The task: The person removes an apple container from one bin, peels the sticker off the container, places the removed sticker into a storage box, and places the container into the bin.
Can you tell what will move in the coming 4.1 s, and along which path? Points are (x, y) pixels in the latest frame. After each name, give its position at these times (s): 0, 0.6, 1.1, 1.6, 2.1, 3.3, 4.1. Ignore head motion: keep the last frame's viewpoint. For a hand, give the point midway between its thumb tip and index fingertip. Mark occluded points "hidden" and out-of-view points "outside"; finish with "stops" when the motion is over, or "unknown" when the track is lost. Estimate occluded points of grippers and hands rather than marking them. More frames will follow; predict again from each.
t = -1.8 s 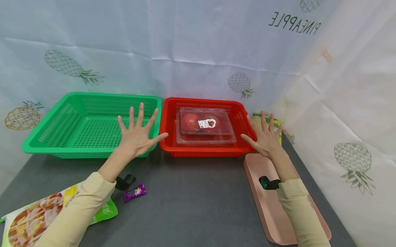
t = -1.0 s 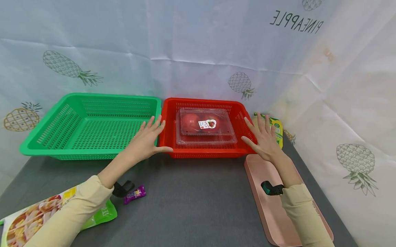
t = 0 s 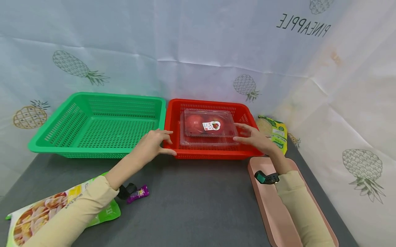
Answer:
right hand: (236, 132) (233, 134) (232, 133) (233, 133) (230, 133) (227, 132) (226, 131)

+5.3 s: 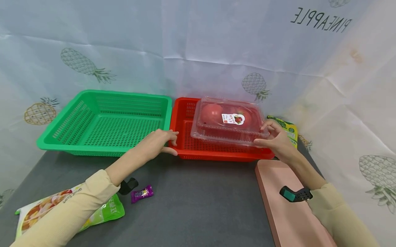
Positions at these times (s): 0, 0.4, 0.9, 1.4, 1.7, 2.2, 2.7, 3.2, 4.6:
clear plastic container of red fruit: (228, 121) (231, 127) (230, 138) (230, 158) (228, 173) (224, 195) (219, 203) (218, 207) (216, 196)
white fruit label sticker: (233, 119) (236, 125) (235, 138) (237, 157) (235, 171) (230, 191) (226, 202) (224, 207) (221, 196)
right hand: (260, 135) (267, 142) (271, 159) (274, 183) (273, 196) (270, 217) (263, 229) (259, 237) (254, 220)

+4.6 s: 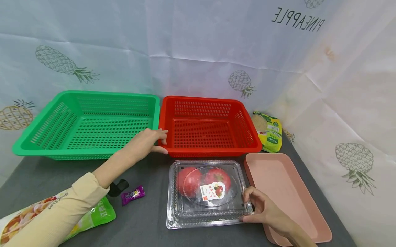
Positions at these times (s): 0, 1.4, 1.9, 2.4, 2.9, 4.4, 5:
white fruit label sticker: (213, 191) (212, 191) (212, 191) (212, 191) (212, 192) (218, 189) (232, 185)
right hand: (245, 211) (233, 188) (229, 187) (222, 187) (220, 192) (227, 190) (243, 186)

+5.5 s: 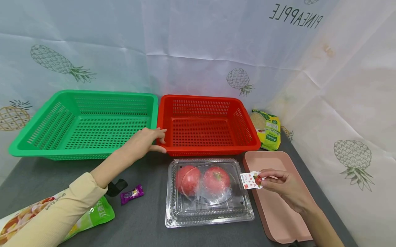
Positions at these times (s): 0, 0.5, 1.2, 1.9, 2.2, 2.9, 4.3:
white fruit label sticker: (252, 180) (270, 181) (278, 181) (271, 184) (271, 185) (268, 186) (267, 187)
right hand: (262, 182) (280, 184) (288, 184) (281, 187) (280, 187) (277, 188) (274, 188)

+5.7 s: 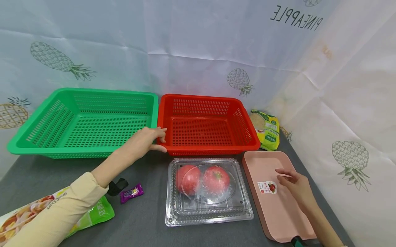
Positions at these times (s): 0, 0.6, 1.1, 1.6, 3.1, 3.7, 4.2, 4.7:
left hand: (162, 150) (165, 146) (119, 134) (33, 135) (19, 140) stops
right hand: (279, 175) (255, 177) (247, 193) (244, 197) (235, 202) stops

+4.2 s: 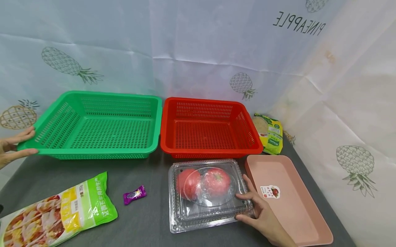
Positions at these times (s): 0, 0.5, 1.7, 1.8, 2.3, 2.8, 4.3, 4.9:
clear plastic container of red fruit: (209, 192) (208, 192) (204, 188) (204, 188) (204, 188) (204, 187) (187, 159) (169, 139)
right hand: (236, 207) (237, 205) (229, 215) (229, 213) (229, 208) (228, 209) (224, 176) (205, 155)

